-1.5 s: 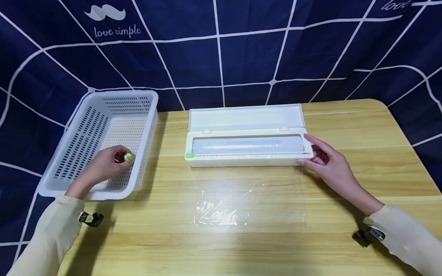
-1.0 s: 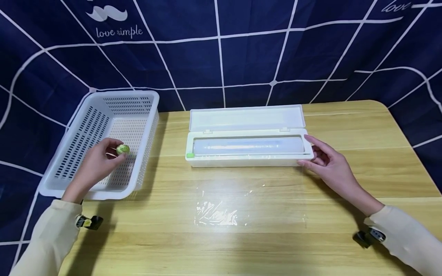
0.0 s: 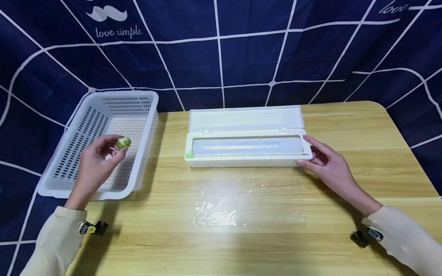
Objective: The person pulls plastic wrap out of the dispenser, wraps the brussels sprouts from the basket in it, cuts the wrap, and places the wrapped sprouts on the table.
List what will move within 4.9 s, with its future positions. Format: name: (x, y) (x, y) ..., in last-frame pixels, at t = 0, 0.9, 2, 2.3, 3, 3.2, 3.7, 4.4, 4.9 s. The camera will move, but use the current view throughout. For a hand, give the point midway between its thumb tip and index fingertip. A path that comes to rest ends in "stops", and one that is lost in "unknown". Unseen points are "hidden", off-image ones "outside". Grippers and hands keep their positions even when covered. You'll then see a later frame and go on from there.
green brussels sprout: (124, 143) (139, 141) (185, 160) (195, 163) (221, 181) (229, 184) (243, 195) (250, 202) (248, 201)
left hand: (127, 145) (144, 143) (190, 163) (199, 167) (227, 185) (235, 189) (249, 200) (257, 206) (255, 204)

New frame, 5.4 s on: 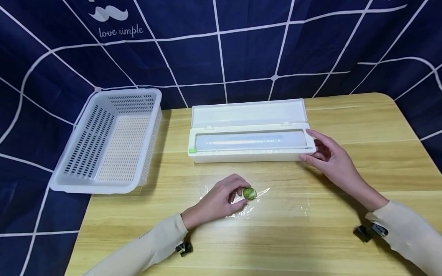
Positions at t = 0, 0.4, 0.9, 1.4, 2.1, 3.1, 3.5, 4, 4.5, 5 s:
green brussels sprout: (249, 194) (252, 192) (252, 192) (252, 192) (252, 192) (251, 199) (251, 206) stops
left hand: (256, 198) (256, 197) (252, 197) (248, 199) (255, 197) (258, 204) (257, 211) (257, 210) (248, 209) (228, 213)
right hand: (313, 144) (316, 143) (321, 144) (324, 147) (324, 149) (323, 149) (322, 149) (324, 153) (330, 169) (313, 194)

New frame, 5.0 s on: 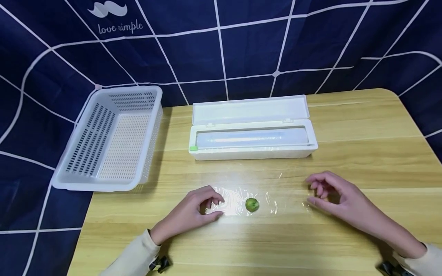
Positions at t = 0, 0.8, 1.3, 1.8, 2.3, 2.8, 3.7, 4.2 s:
green brussels sprout: (252, 205) (252, 205) (252, 205) (252, 205) (252, 205) (252, 200) (251, 193) (251, 194)
left hand: (229, 211) (211, 218) (209, 216) (206, 216) (206, 212) (206, 207) (209, 200) (214, 195)
right hand: (316, 192) (311, 214) (312, 214) (314, 216) (315, 210) (313, 200) (309, 189) (289, 193)

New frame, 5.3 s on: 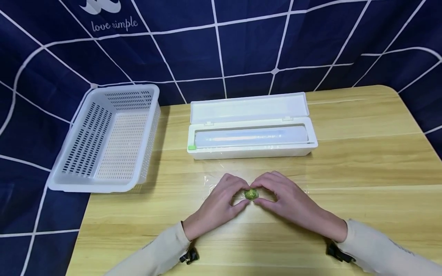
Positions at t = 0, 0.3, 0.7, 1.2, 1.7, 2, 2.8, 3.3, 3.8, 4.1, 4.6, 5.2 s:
green brussels sprout: (251, 194) (251, 192) (252, 189) (251, 186) (250, 183) (251, 181) (250, 176) stops
clear plastic wrap sheet: (252, 182) (252, 181) (252, 179) (251, 177) (250, 176) (251, 175) (250, 172) (246, 173) (245, 173) (245, 173) (221, 179) (221, 179)
left hand: (258, 198) (258, 195) (257, 190) (255, 184) (256, 185) (257, 183) (254, 177) (205, 149) (206, 146) stops
right hand: (259, 197) (259, 196) (258, 191) (257, 188) (256, 184) (259, 184) (257, 179) (256, 174) (257, 175) (257, 176) (251, 171) (226, 154)

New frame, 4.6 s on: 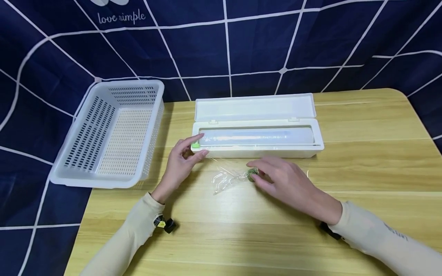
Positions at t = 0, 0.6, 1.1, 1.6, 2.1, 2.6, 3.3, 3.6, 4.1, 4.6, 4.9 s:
right hand: (256, 172) (231, 154) (212, 150) (207, 148) (203, 147) (202, 147) (206, 147) (208, 148) (211, 147) stops

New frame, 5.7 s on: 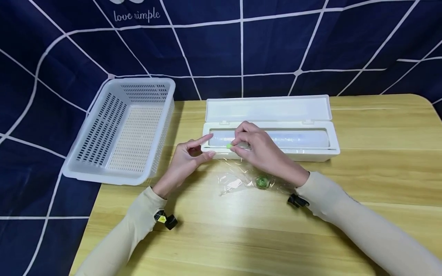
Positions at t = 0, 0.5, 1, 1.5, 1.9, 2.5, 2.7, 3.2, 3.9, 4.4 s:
green sliding cutter tab: (229, 146) (237, 147) (252, 146) (258, 147) (264, 146) (268, 148) (268, 148) (269, 149) (276, 149) (283, 149)
right hand: (238, 149) (245, 149) (262, 148) (269, 149) (274, 149) (278, 151) (278, 152) (279, 152) (287, 153) (295, 153)

